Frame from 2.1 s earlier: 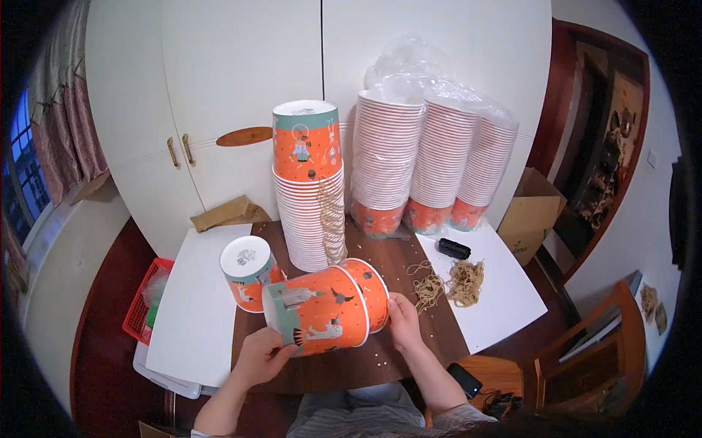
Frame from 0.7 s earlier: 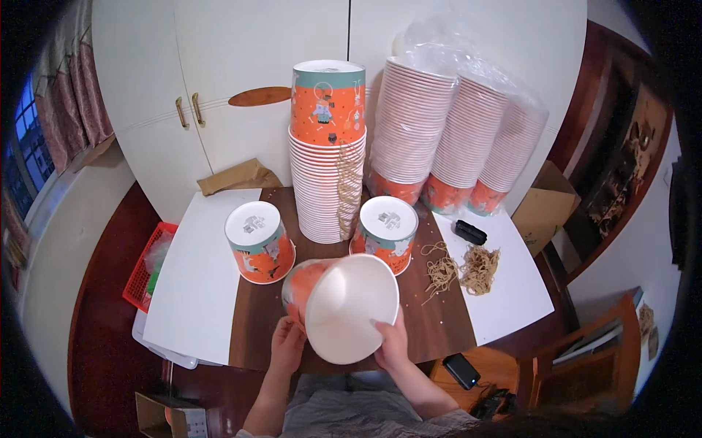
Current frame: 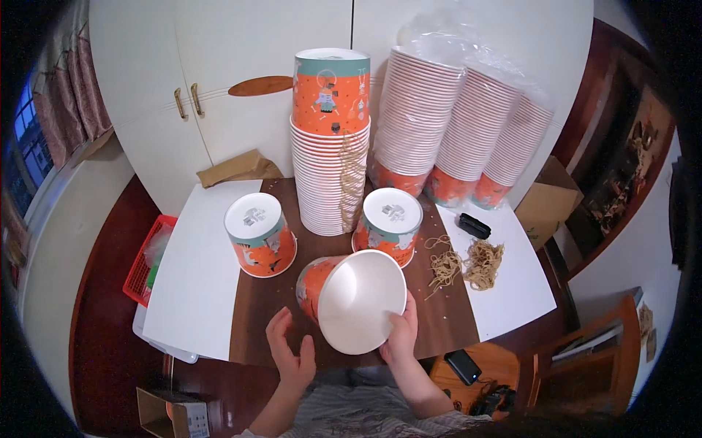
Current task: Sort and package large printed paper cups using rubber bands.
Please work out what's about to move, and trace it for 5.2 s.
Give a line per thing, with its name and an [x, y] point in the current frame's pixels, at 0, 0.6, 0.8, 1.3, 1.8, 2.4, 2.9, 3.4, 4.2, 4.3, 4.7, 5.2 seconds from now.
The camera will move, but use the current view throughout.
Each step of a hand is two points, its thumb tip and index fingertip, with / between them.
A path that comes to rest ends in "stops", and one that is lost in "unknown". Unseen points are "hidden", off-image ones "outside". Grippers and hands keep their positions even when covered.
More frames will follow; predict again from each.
orange printed paper cup: [351, 299] [312, 324] [311, 308] [327, 299] [326, 297] [310, 293] [314, 287] [316, 287] [311, 287] stops
piece of jute twine: hidden hidden hidden hidden hidden [437, 287] [434, 293] [408, 306] [495, 284] [484, 291] [421, 333] [419, 333]
small tangle of jute twine: [444, 266] [444, 266] [444, 266] [444, 266] [444, 266] [444, 266] [447, 265] [428, 281] stops
left hand: [306, 336]/[287, 315] [369, 341]/[352, 320] [352, 344]/[340, 326] [337, 345]/[327, 327] [339, 346]/[334, 333] [328, 336]/[331, 326] [334, 327]/[332, 321] [342, 322]/[339, 319] [341, 321]/[338, 316] [337, 321]/[334, 315] stops
right hand: [390, 312]/[397, 288] [360, 345]/[363, 321] [350, 350]/[348, 333] [340, 332]/[339, 323] [345, 329]/[347, 325] [425, 306]/[425, 302] [434, 298]/[433, 294] [369, 315]/[368, 307] [540, 199]/[540, 190] [494, 223]/[491, 217] [358, 313]/[359, 307] [354, 314]/[355, 308]

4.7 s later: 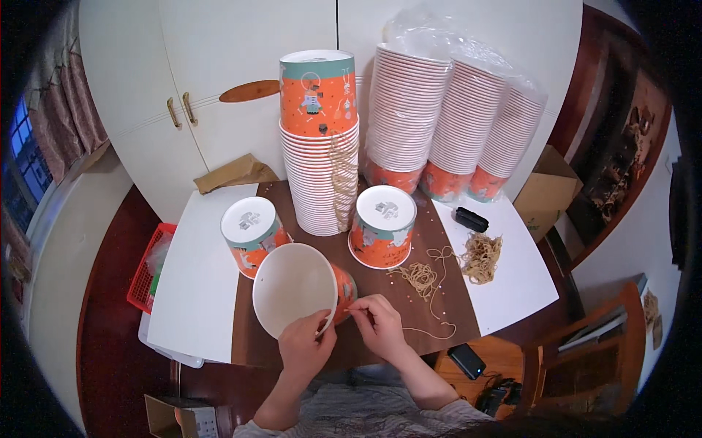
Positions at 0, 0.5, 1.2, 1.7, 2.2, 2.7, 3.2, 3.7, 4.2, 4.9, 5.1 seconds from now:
piece of jute twine: [417, 331] [415, 331] [415, 330] [421, 332] [382, 334] [374, 299] [375, 289] [372, 286] [366, 283] stops
left hand: [329, 324]/[327, 314] [331, 325]/[328, 314] [334, 324]/[332, 311] [347, 310]/[344, 306] [348, 300]/[342, 302] [352, 283]/[354, 290] [364, 283]/[368, 279] [366, 287]/[366, 287] [357, 285]/[355, 285] [358, 286]/[351, 281] [355, 282]/[347, 280]
right hand: [354, 312]/[354, 306] [349, 313]/[350, 307] [348, 315]/[349, 308] [358, 312]/[360, 304] [362, 304]/[363, 298] [381, 297]/[383, 290] [384, 289]/[385, 277] [382, 289]/[376, 282] [373, 299]/[374, 293] [357, 293]/[369, 274] [360, 290]/[371, 276]

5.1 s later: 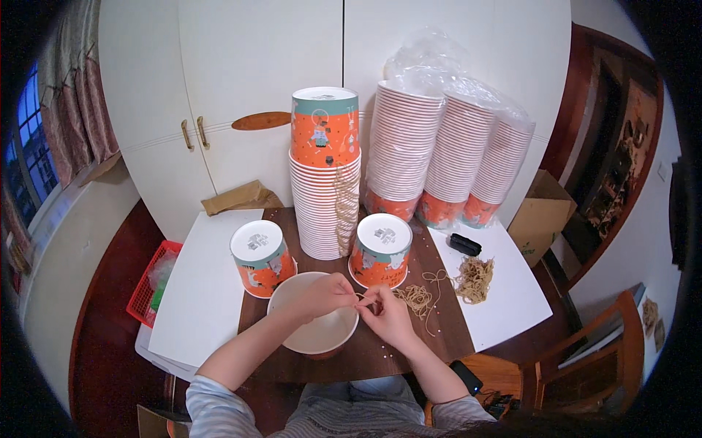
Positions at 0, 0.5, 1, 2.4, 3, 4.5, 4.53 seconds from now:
piece of jute twine: [362, 299] [361, 296] [363, 297] [360, 305] [361, 306] [368, 321] [368, 321]
left hand: [356, 299]/[348, 298] [352, 312]/[347, 310] [349, 305]/[352, 302] [354, 304]/[356, 291] [356, 308]/[358, 300] [359, 314]/[357, 314] [359, 314]/[358, 314]
right hand: [360, 307]/[370, 294] [362, 304]/[373, 292] [362, 305]/[371, 292] [363, 309]/[364, 302] [368, 304]/[369, 303] [371, 314]/[370, 314] [370, 314]/[369, 315]

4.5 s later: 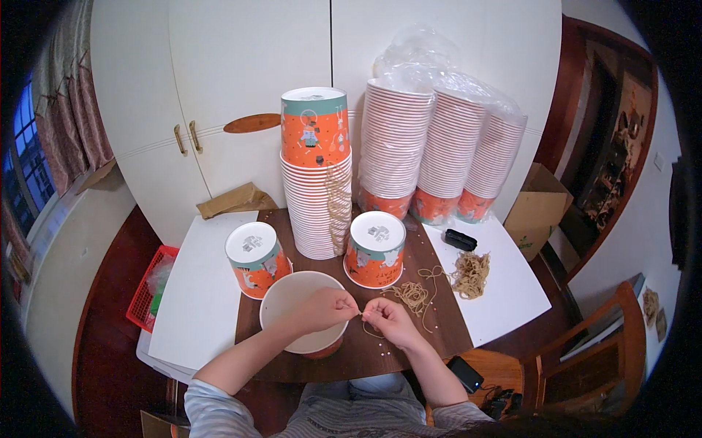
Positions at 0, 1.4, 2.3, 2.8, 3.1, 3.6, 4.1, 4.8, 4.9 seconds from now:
orange printed paper cup: [306, 315] [301, 307] stops
piece of jute twine: [363, 320] [361, 342] [336, 366] [336, 366] [337, 368] [341, 376] [341, 377] [338, 383] [338, 383]
left hand: [354, 313]/[353, 313] [317, 352]/[317, 343] [335, 373]/[335, 368] [335, 368]/[337, 367] [332, 365]/[334, 363] [329, 359]/[329, 358] [328, 356]/[327, 356] [319, 349]/[321, 348] [319, 349]/[321, 348]
right hand: [366, 313]/[364, 314] [364, 355]/[361, 356] [342, 385]/[341, 382] [345, 387]/[345, 384] [346, 388]/[346, 386] [350, 395]/[349, 392] [353, 397]/[352, 394] [352, 406]/[351, 403] [351, 405]/[350, 401]

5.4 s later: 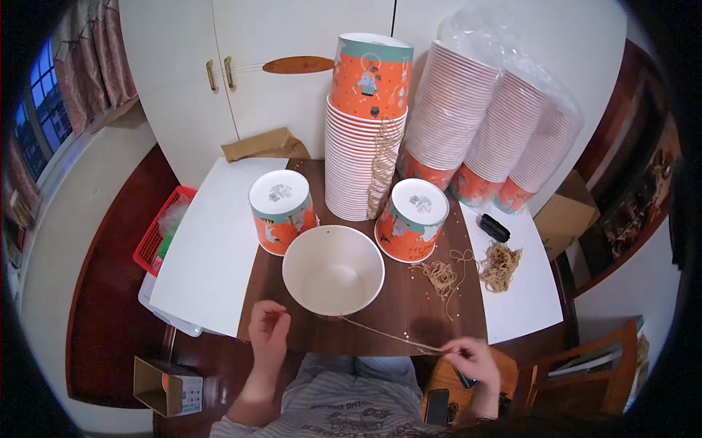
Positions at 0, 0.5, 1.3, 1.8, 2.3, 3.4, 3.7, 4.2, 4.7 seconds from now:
orange printed paper cup: [333, 273] [333, 275] [402, 289] stops
piece of jute twine: [395, 337] [428, 330] [380, 334] [352, 347] [346, 318] [355, 298] [338, 306] [342, 295] [362, 299]
left hand: [287, 315]/[284, 310] [271, 272]/[286, 263] [363, 343]/[354, 317] [341, 332]/[354, 338] [320, 302]/[329, 303] [342, 293]/[341, 288] [335, 278]/[341, 278] [316, 265]/[324, 265] [348, 288]/[349, 284]
right hand: [446, 357]/[446, 348] [519, 343]/[522, 337] [385, 346]/[394, 342] [367, 365]/[371, 358] [441, 305]/[435, 302] [375, 305]/[380, 307] [380, 312]/[388, 312] [390, 313]/[399, 310] [374, 290]/[374, 278]

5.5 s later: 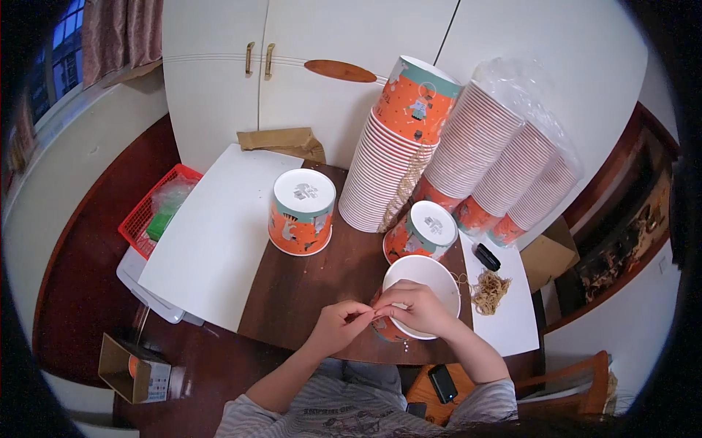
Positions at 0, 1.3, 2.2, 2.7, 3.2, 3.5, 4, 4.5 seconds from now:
piece of jute twine: [375, 315] [384, 311] [382, 309] [384, 311] [387, 303] [390, 292] [393, 286] [395, 282]
left hand: [370, 315]/[372, 312] [376, 304]/[377, 298] [376, 300]/[375, 295] [365, 315]/[376, 301] [374, 291]/[374, 287] [387, 293]/[385, 291] [387, 284]/[387, 283] [388, 289]/[390, 286]
right hand: [382, 315]/[379, 306] [393, 299]/[392, 293] [388, 299]/[387, 294] [396, 295]/[396, 292] [392, 295]/[388, 292] [392, 286]/[389, 286] [400, 280]/[399, 282] [398, 274]/[398, 277]

